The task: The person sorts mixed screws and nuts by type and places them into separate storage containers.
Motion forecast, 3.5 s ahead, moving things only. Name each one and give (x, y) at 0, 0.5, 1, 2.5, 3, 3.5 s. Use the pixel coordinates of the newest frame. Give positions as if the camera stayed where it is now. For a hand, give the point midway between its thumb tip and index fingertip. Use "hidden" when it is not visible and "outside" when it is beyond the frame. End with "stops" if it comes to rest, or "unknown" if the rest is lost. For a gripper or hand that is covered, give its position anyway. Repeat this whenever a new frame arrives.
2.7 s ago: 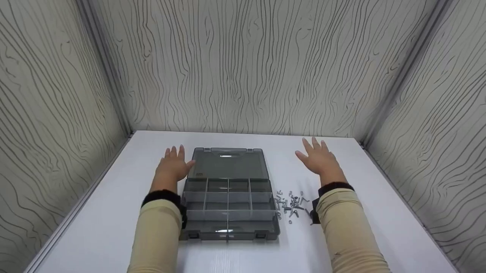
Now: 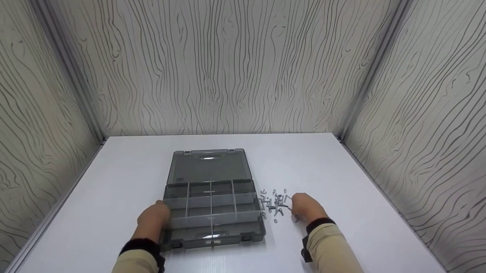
silver screw: hidden hidden (258, 182) hidden (244, 190) (244, 190)

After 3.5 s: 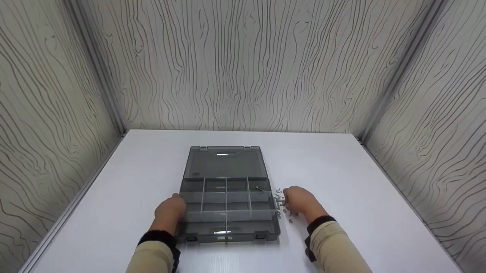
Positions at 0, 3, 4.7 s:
right hand: (293, 211) (291, 213) (271, 192)

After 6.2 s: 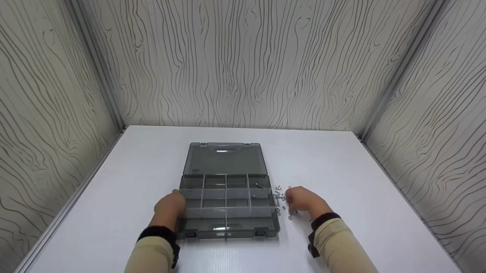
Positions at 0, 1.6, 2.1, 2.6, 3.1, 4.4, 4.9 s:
right hand: (294, 214) (274, 187) (274, 189) (286, 197) (288, 213) (273, 199) (269, 203)

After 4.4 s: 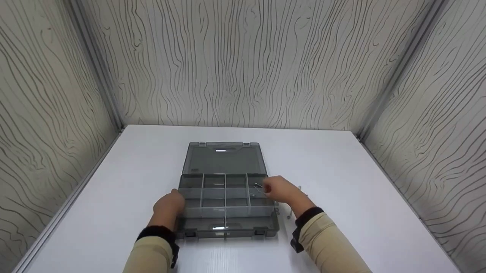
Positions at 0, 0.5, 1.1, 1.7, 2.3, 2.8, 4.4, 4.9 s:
small silver nut: hidden hidden hidden hidden (280, 201) (271, 192) hidden hidden
right hand: (272, 199) (268, 202) (286, 203) (283, 213) (286, 209) (278, 198) (283, 202) (288, 216)

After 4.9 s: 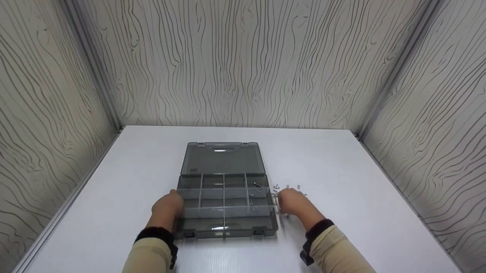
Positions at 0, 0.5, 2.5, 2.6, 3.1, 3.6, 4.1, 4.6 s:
right hand: (287, 216) (284, 219) (273, 200) (276, 200) (290, 211) (293, 222) stops

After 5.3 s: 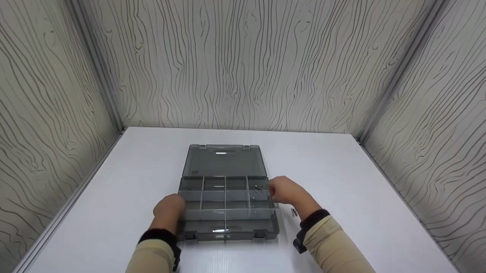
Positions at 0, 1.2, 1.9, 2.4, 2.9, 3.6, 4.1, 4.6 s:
silver screw: (293, 213) (293, 213) (289, 214) (286, 214) (284, 228) stops
right hand: (280, 203) (285, 204) (297, 215) (297, 212) (282, 190) (278, 191) (289, 205) (297, 232)

